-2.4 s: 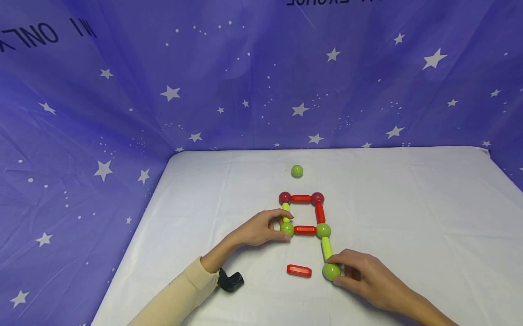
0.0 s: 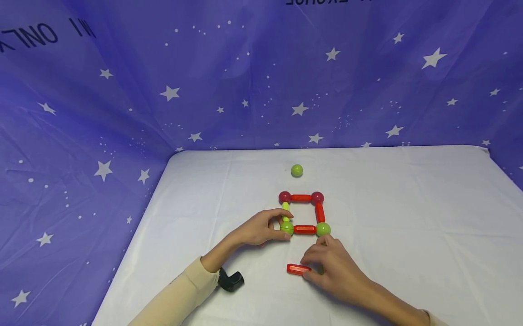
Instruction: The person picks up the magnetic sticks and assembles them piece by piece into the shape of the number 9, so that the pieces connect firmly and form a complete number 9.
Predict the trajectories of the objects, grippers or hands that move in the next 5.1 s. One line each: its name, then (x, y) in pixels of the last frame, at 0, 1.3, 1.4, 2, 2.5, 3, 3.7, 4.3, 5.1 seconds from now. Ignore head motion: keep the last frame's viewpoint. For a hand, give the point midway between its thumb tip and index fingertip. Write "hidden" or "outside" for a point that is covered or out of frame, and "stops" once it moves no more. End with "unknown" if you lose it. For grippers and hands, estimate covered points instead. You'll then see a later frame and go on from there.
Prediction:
red magnetic stick: (299, 270) (302, 262) (302, 262) (307, 265) (309, 265) (310, 268) stops
right hand: (301, 273) (305, 266) (306, 266) (311, 269) (313, 270) (314, 273) stops

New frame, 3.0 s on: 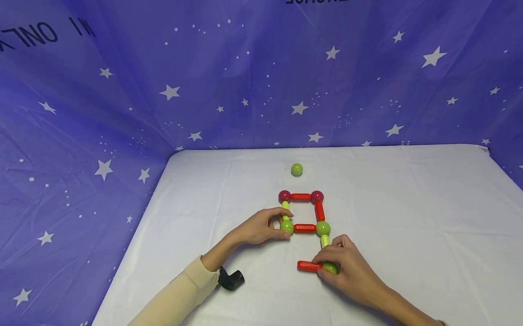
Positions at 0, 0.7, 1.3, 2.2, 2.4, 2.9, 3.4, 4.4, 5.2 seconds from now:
right hand: (314, 272) (314, 274) (314, 274) (314, 274) (315, 273) (324, 275) stops

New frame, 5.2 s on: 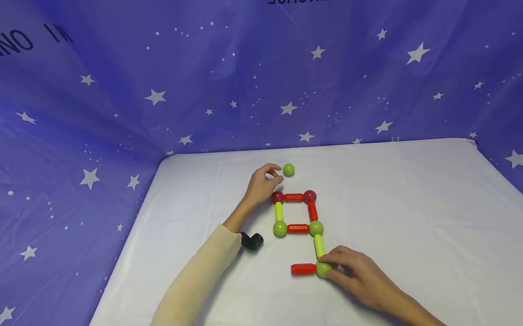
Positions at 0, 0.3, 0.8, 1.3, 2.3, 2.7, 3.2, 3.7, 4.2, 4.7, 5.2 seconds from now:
green magnetic ball: (288, 169) (288, 169) (288, 169) (290, 172) (286, 172) (277, 170) (263, 180) (260, 201) (263, 216) (266, 241) (275, 264)
left hand: (280, 174) (279, 169) (286, 168) (288, 172) (286, 171) (277, 169) (264, 177) (262, 198) (265, 215) (268, 242) (276, 266)

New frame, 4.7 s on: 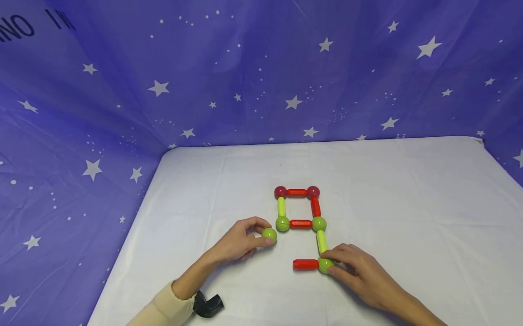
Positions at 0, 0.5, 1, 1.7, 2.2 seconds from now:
green magnetic ball: (269, 236) (278, 259) (282, 265) stops
left hand: (271, 237) (278, 261) (284, 269) stops

